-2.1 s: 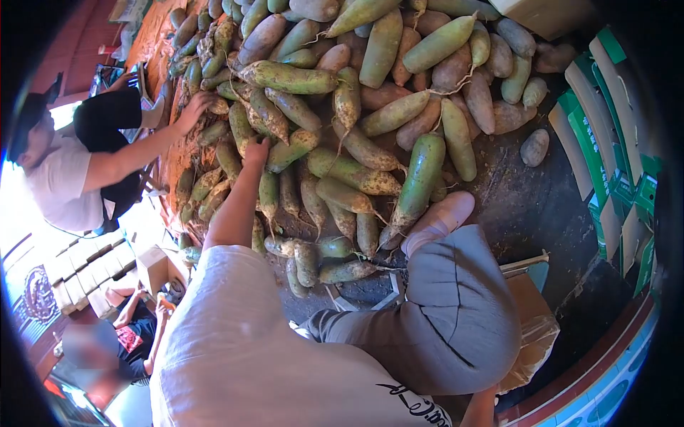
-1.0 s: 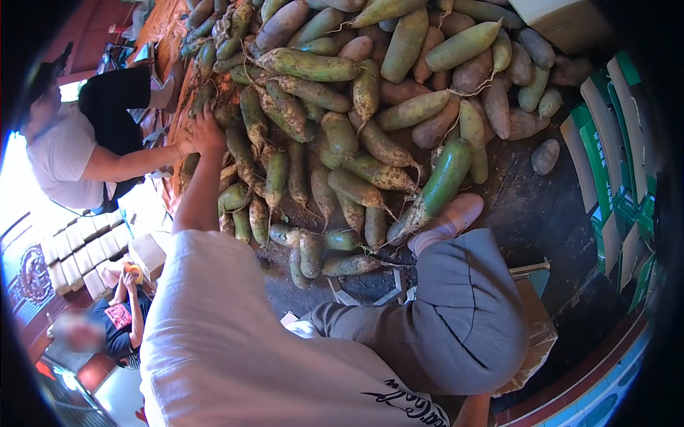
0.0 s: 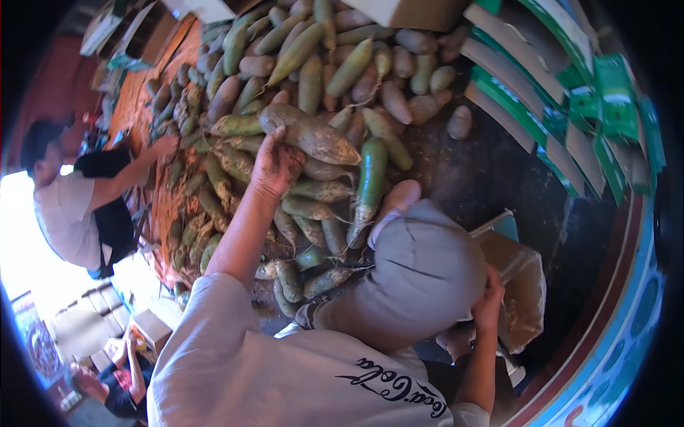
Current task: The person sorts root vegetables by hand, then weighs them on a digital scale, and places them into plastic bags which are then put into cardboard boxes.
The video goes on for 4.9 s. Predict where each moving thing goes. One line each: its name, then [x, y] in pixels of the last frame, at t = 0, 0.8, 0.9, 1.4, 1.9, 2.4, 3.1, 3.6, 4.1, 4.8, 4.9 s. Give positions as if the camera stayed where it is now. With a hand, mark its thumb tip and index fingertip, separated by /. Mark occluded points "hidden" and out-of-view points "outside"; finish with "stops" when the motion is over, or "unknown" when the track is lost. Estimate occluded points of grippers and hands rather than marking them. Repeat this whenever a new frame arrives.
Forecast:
large muddy green radish: [310, 135] [484, 332] [478, 334] [450, 335] [450, 346] [441, 310] [443, 293] [431, 294] [434, 320] [440, 322] [442, 325]
dirty wiping rag: hidden [417, 324] [417, 324] [417, 324] [417, 324] [424, 329] [404, 299] [447, 334] [445, 294] [467, 293] [466, 297]
left hand: [282, 121]/[297, 118] [504, 311]/[503, 302] [496, 305]/[497, 309] [459, 319]/[457, 315] [454, 305]/[446, 300] [453, 317]/[447, 301] [451, 305]/[442, 288] [439, 305]/[431, 288] [438, 334]/[434, 319] [450, 332]/[444, 329] [451, 336]/[444, 330]
right hand: [476, 278]/[477, 267] [461, 351]/[496, 332] [458, 351]/[489, 334] [441, 361]/[458, 333] [459, 360]/[441, 352] [439, 320]/[440, 309] [407, 311]/[411, 306] [457, 342]/[460, 329] [460, 304]/[465, 295] [480, 308]/[468, 293] [479, 311]/[469, 297]

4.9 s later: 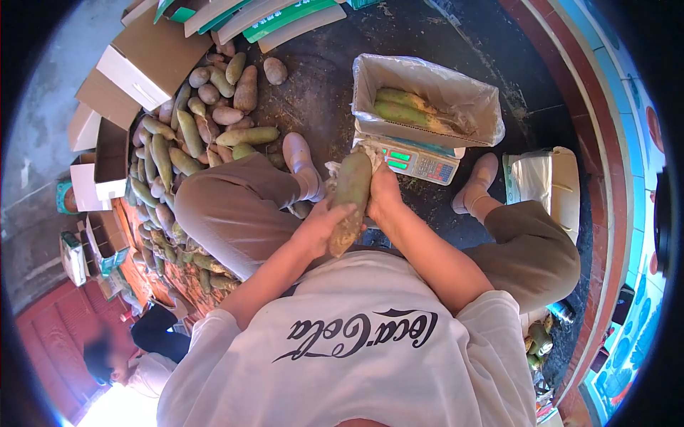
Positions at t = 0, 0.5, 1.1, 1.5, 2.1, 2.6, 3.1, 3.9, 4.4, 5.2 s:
large muddy green radish: [351, 199] [315, 162] [334, 191] [323, 180] [362, 171] [408, 94] stops
dirty wiping rag: [366, 156] [348, 176] [366, 189] [378, 162] [400, 226] stops
left hand: [349, 199]/[358, 201] [312, 165]/[315, 161] [303, 169]/[315, 152] [322, 165]/[320, 157] [333, 129]/[350, 131] [318, 138]/[320, 129] [300, 135]/[311, 135] [319, 138]/[319, 130] [320, 144]/[322, 144] [346, 98]/[338, 92]
right hand: [382, 153]/[358, 154] [348, 193]/[352, 172] [367, 187]/[358, 173] [349, 204]/[355, 174] [377, 209]/[388, 150] [427, 108]/[421, 79] [455, 118]/[452, 108] [515, 168]/[508, 184] [514, 166]/[508, 182] [450, 106]/[446, 99]

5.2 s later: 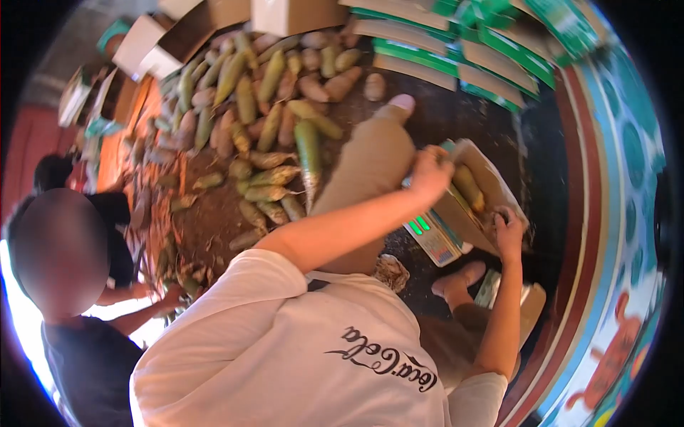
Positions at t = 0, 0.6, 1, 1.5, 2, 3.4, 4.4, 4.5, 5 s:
clear plastic bag: [486, 192] [483, 183] [478, 198] [487, 200] [491, 199] [518, 203] [511, 205] stops
left hand: [447, 165]/[442, 155] [459, 159]/[441, 141] [444, 134]/[433, 147] [447, 148]/[440, 165] [464, 138]/[461, 143] [518, 149]/[511, 150] [472, 104]/[458, 85] [464, 108]/[451, 91] [438, 163]/[477, 119]
right hand: [498, 216]/[497, 209] [475, 193]/[480, 181] [518, 246]/[504, 242] [536, 245]/[540, 241] [536, 243]/[541, 237] [568, 225]/[564, 225] [574, 267]/[578, 264] [574, 277]/[576, 274] [528, 267]/[556, 247]

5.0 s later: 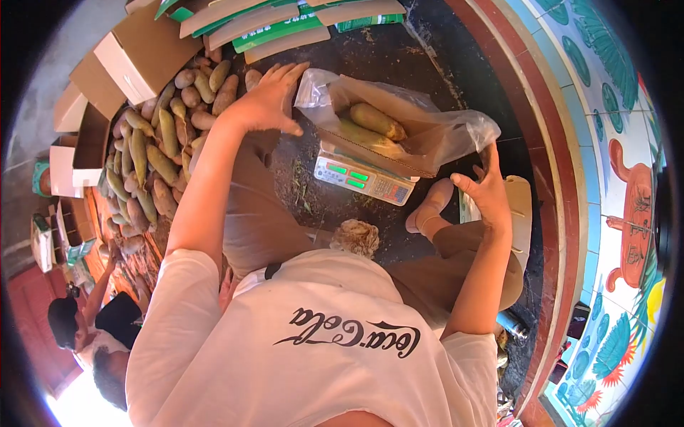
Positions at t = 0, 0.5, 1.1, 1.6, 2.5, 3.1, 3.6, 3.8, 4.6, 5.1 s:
clear plastic bag: [395, 120] [406, 124] [388, 116] [391, 122] [387, 126] [386, 123] [383, 132] [391, 131] [385, 134] [386, 140]
left hand: [295, 131]/[306, 64] [349, 123]/[364, 71] [399, 131]/[405, 120] [394, 100]/[391, 121] [381, 107]/[384, 97] [358, 119]/[367, 115] [341, 127]/[343, 127] [379, 118]/[381, 118] [384, 117]/[385, 120] [382, 122]/[388, 118]
right hand: [452, 177]/[489, 134] [446, 121]/[474, 106] [384, 103]/[380, 97] [411, 107]/[411, 100] [394, 108]/[383, 118] [417, 113]/[418, 110] [427, 123]/[429, 120] [417, 122]/[417, 118] [395, 132]/[391, 127] [388, 124]/[381, 115]

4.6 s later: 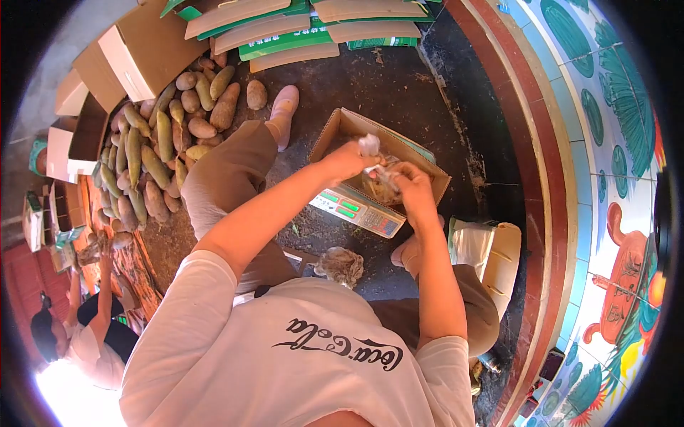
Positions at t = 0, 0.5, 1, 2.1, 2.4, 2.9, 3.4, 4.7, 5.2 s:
clear plastic bag: [381, 176] [380, 182] [366, 167] [435, 176] [542, 322] [413, 399] [355, 373] hidden hidden
brown cardboard box: [379, 164] [379, 164] [379, 164] [460, 184] [542, 353] [423, 413] [358, 384] [328, 413] [306, 420]
left hand: [381, 161]/[382, 162] [378, 166]/[385, 162] [353, 175]/[354, 150] [373, 102]/[356, 92] [548, 252]/[543, 225] [429, 382]/[427, 372] [494, 341]/[496, 335] [462, 246]/[462, 231] [447, 262]/[447, 250]
right hand: [390, 178]/[387, 171] [384, 166]/[379, 154] [380, 176]/[376, 164] [476, 209]/[473, 210] [541, 362]/[541, 356] [402, 426]/[401, 425] [346, 407]/[344, 409] [312, 401]/[318, 399] [293, 395]/[295, 392]

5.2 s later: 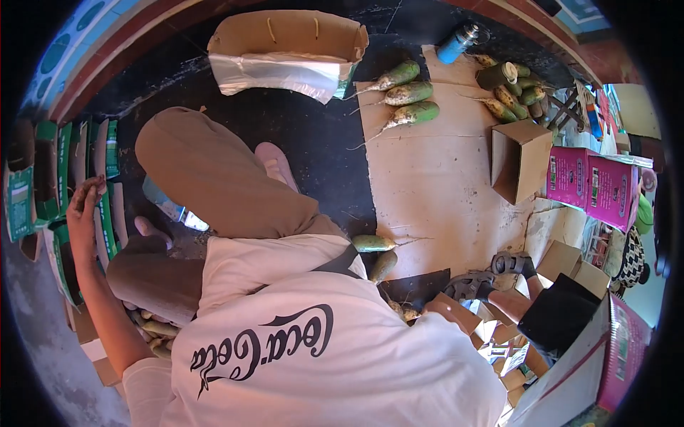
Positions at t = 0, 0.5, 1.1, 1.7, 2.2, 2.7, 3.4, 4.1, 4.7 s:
brown cardboard box: [451, 314] [505, 303] hidden hidden hidden hidden hidden hidden hidden
left hand: [93, 188]/[98, 180] [98, 214]/[103, 207] [104, 210]/[109, 206] [113, 190]/[119, 188] [92, 211]/[97, 207] [88, 268]/[90, 265] [130, 300]/[131, 296] [119, 314]/[119, 315] [91, 336]/[85, 345]
right hand: [425, 307]/[427, 302] [364, 225]/[368, 221] [390, 252]/[399, 257] [372, 228]/[389, 229] [390, 252]/[399, 241] [392, 230]/[397, 233] [148, 35]/[159, 43] [99, 152]/[98, 153] [104, 157]/[108, 153]

